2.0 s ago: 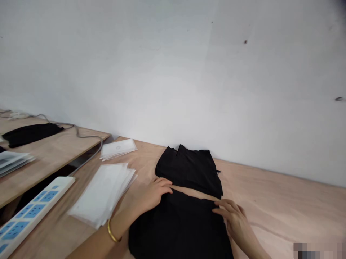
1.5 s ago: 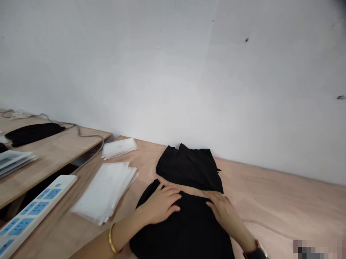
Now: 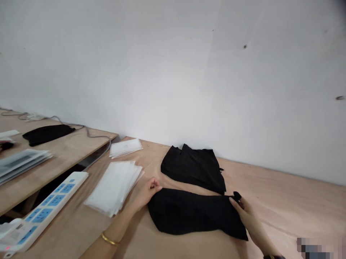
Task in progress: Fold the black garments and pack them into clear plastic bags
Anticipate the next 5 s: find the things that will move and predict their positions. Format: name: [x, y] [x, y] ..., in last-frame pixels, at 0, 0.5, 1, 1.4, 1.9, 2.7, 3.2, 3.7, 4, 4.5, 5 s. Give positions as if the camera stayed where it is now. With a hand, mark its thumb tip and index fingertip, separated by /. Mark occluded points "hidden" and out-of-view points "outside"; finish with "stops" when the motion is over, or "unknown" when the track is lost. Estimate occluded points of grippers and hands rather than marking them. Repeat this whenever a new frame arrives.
black garment: [196, 212] [198, 213] [196, 204] [188, 199] [210, 205] [218, 211] [197, 215] [200, 214] [201, 215] [197, 213] [198, 206]
left hand: [162, 185]/[159, 189] [166, 202]/[166, 193] [163, 192]/[162, 186] [163, 186]/[163, 185] [186, 215]/[190, 203] [177, 214]/[186, 213] [182, 220]/[186, 223] [192, 201]/[192, 205] [190, 197]/[189, 203] [191, 192]/[188, 191] [194, 186]/[191, 181]
right hand: [230, 198]/[229, 195] [231, 198]/[231, 197] [231, 197]/[231, 196] [190, 203]/[194, 185] [195, 218]/[196, 208] [189, 207]/[194, 189] [187, 246]/[174, 237] unknown

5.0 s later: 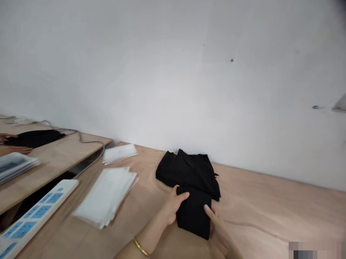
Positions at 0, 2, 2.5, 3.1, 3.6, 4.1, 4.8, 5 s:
clear plastic bag with logo: hidden [174, 210] [177, 219] [174, 215] [177, 222] [177, 208] [191, 219] [242, 189]
left hand: [189, 193]/[186, 187] [189, 218]/[194, 221] [186, 253]/[191, 257] [189, 250]/[186, 252] outside [177, 217]/[179, 195] [172, 214]/[174, 194] [163, 189]/[168, 183]
right hand: [209, 202]/[198, 199] [189, 209]/[179, 209] [201, 223]/[198, 223] [188, 240]/[186, 236] [197, 216]/[200, 232] [185, 213]/[185, 195] [211, 210]/[208, 211] [251, 202]/[254, 203]

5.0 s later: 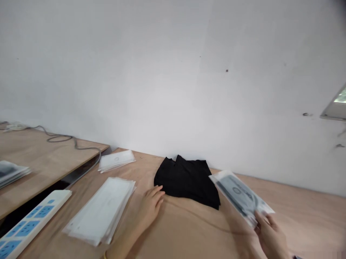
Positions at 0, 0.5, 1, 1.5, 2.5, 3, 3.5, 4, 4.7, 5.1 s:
clear plastic bag with logo: [241, 196] [248, 202] stops
black garment: [187, 180] [189, 180] [188, 181] [185, 220] [182, 233] [181, 239] [179, 243] [185, 227] [190, 227] [189, 217]
left hand: [160, 198]/[165, 192] [164, 184]/[167, 183] [159, 182]/[164, 184] [168, 239]/[173, 219] [172, 199]/[171, 197] [165, 207]/[175, 208] [177, 206]/[183, 205] [172, 197]/[174, 194] [160, 210]/[160, 202] [155, 200]/[152, 195]
right hand: [251, 210]/[253, 211] [218, 200]/[220, 205] [217, 199]/[221, 206] [208, 244]/[205, 226] [212, 206]/[210, 204] [221, 223]/[210, 222] [212, 220]/[208, 215] [218, 208]/[216, 206] [222, 224]/[222, 216] [221, 205]/[222, 201]

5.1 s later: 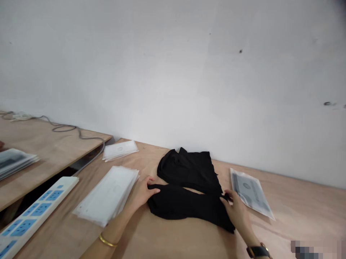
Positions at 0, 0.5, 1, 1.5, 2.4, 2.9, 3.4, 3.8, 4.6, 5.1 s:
black garment: [190, 205] [201, 207] [189, 204] [205, 206] [204, 207] [187, 220] [186, 214] [180, 213] [187, 206] [200, 208]
left hand: [157, 188]/[154, 184] [166, 183]/[166, 181] [171, 215]/[182, 208] [172, 219]/[184, 211] [174, 219]/[183, 216] [173, 205]/[182, 209] [177, 193]/[178, 193] [171, 189]/[171, 191] [181, 193]/[178, 186] [134, 189]/[132, 186]
right hand: [222, 194]/[224, 191] [166, 221]/[169, 200] [191, 192]/[189, 188] [181, 184]/[183, 184] [182, 224]/[183, 205] [202, 221]/[192, 217] [205, 206]/[201, 196] [183, 222]/[183, 207] [205, 199]/[199, 192] [205, 195]/[206, 190]

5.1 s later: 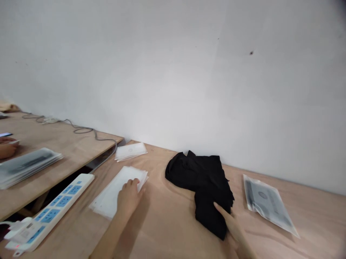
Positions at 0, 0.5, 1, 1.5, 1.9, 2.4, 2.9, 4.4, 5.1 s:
black garment: [210, 214] [202, 214] [202, 222] [198, 226] [199, 220] hidden hidden hidden hidden
clear plastic bag with logo: [116, 191] [168, 203] [170, 205] [180, 212] [181, 216] [183, 218] [196, 226] [281, 203] [278, 200]
left hand: [143, 189]/[141, 186] [179, 211]/[181, 213] [184, 211]/[187, 216] [195, 215]/[195, 223] [195, 219]/[195, 226] outside [183, 254]/outside [175, 209]/[179, 197] [177, 178]/[178, 179]
right hand: [215, 200]/[216, 196] [207, 208]/[201, 203] [203, 212]/[200, 202] [196, 209]/[191, 210] [195, 207]/[191, 209] [211, 236]/[206, 230] [223, 223]/[225, 234] [276, 204]/[280, 210] [231, 189]/[228, 192]

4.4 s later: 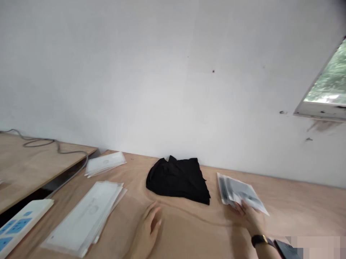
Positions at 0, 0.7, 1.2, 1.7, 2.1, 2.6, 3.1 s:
black garment: [178, 179] [180, 180] [176, 202] [174, 234] [173, 228] [171, 233] [170, 236]
left hand: [156, 221]/[161, 207] [159, 187]/[159, 187] [142, 211]/[145, 218] [160, 237]/[164, 217] [164, 191]/[164, 187] [148, 207]/[163, 208] [167, 209]/[166, 206]
right hand: [242, 196]/[245, 200] [208, 190]/[206, 192] [217, 220]/[218, 226] [193, 224]/[188, 211] [198, 193]/[196, 190] [208, 211]/[198, 212] [203, 210]/[200, 209]

